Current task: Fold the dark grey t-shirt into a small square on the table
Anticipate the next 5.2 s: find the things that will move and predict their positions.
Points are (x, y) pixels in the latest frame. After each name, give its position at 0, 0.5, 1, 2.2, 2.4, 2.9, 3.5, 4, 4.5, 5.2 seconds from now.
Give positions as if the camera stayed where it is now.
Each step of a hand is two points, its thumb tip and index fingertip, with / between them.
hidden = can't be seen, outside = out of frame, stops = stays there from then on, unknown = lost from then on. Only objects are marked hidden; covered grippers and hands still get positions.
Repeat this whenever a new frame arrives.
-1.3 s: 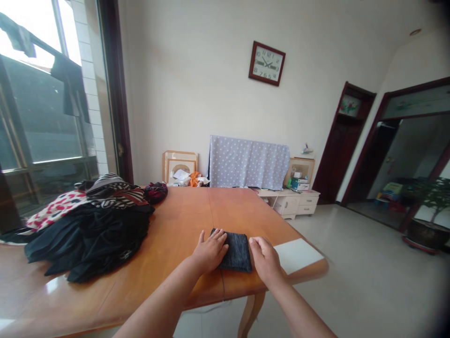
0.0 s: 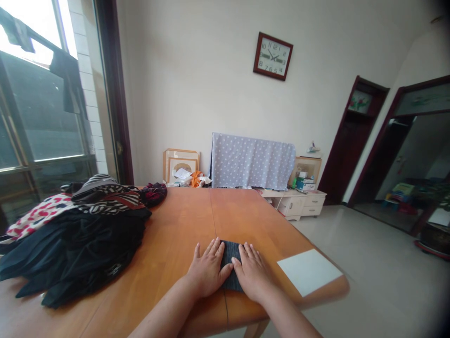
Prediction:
left hand: (232, 264)/(226, 245) (231, 265)/(226, 246) (204, 237)/(206, 234) (215, 252)/(215, 248) (216, 246)/(217, 246) (217, 247)/(217, 245) (211, 249)/(205, 256) (219, 258)/(218, 256) (209, 259)/(213, 254) (208, 275)/(217, 268)
right hand: (235, 260)/(240, 246) (236, 259)/(240, 245) (265, 251)/(261, 244) (262, 250)/(258, 246) (262, 251)/(258, 247) (269, 248)/(264, 245) (269, 248)/(264, 245) (267, 248)/(263, 247) stops

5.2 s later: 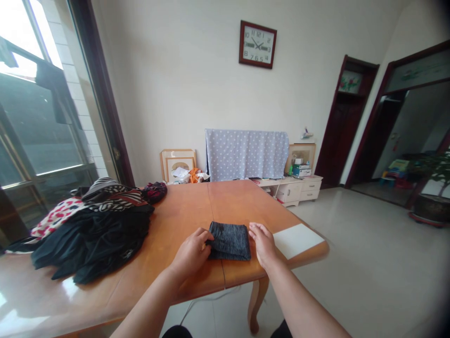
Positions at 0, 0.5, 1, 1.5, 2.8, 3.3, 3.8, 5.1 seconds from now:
left hand: (205, 249)/(213, 243) (212, 236)/(216, 233) (224, 241)/(220, 229) (224, 241)/(221, 229) (198, 235)/(200, 233) (211, 255)/(208, 239) (211, 240)/(201, 248) (237, 264)/(239, 251)
right hand: (253, 226)/(251, 226) (253, 226)/(251, 226) (254, 226)/(251, 225) (234, 228)/(235, 222) (256, 237)/(254, 238) (256, 243)/(254, 240) (256, 237)/(253, 238) (244, 240)/(249, 230)

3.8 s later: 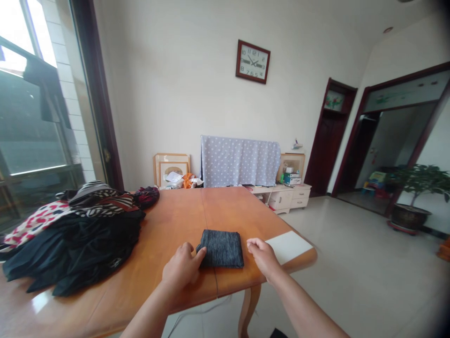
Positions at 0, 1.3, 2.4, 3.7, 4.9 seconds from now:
folded dark grey t-shirt: (221, 249) (220, 246) (225, 228) (229, 253) (244, 214)
left hand: (204, 248)/(195, 256) (230, 272)/(232, 259) (214, 215)/(216, 215) (217, 249)/(209, 243) (236, 211)/(233, 202)
right hand: (250, 244)/(247, 245) (238, 248)/(243, 237) (243, 234)/(229, 236) (243, 246)/(239, 237) (253, 208)/(254, 200)

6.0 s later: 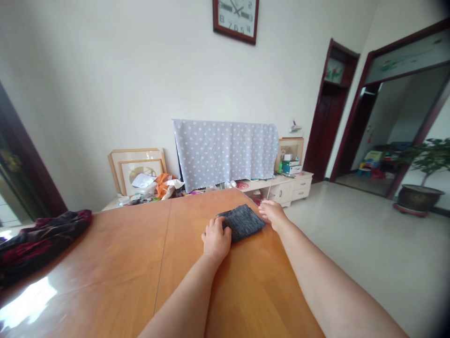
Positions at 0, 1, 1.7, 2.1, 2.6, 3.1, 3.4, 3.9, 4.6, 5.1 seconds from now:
left hand: (226, 229)/(225, 220) (237, 235)/(235, 233) (241, 233)/(236, 236) (233, 230)/(234, 232) (224, 228)/(228, 226) (232, 240)/(235, 236) (235, 234)/(235, 238) (232, 235)/(233, 232) (219, 228)/(221, 227) (235, 241)/(235, 234)

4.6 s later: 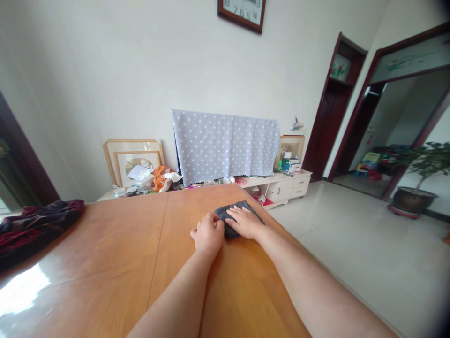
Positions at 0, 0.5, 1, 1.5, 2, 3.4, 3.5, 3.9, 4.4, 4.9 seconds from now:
left hand: (217, 223)/(219, 222) (233, 236)/(234, 229) (231, 236)/(232, 231) (231, 236)/(232, 230) (231, 236)/(232, 230) (232, 227)/(232, 221) (232, 227)/(232, 221) (232, 228)/(232, 221) (224, 222)/(225, 219) (232, 230)/(236, 227)
right hand: (227, 222)/(225, 213) (245, 204)/(245, 207) (250, 209)/(256, 213) (249, 212)/(253, 212) (252, 208)/(255, 212) (246, 210)/(251, 213) (245, 211)/(249, 214) (245, 209)/(248, 210) (252, 206)/(258, 208) (247, 210)/(245, 205)

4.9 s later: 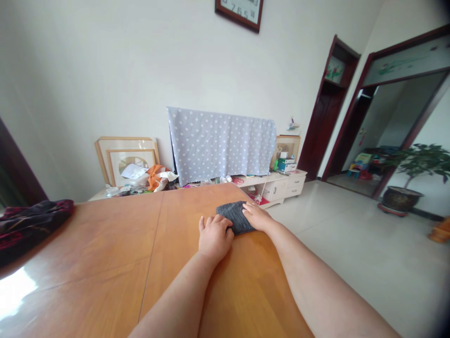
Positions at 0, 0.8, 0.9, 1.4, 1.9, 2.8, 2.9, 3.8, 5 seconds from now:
folded dark grey t-shirt: (237, 217) (235, 217) (235, 217) (235, 217) (241, 217) (240, 217) (241, 218) (249, 217) (251, 215)
left hand: (229, 230)/(233, 227) (228, 232)/(231, 229) (228, 232)/(232, 229) (226, 230)/(230, 227) (225, 228)/(231, 224) (223, 226)/(232, 224) (222, 226)/(231, 224) (236, 218)/(242, 219) unknown
right hand: (243, 210)/(242, 205) (233, 213)/(231, 206) (230, 215)/(226, 209) (241, 208)/(238, 205) (253, 197)/(250, 195) (248, 230)/(248, 236) (246, 233)/(247, 236) (245, 247)/(238, 238) (233, 238)/(230, 226)

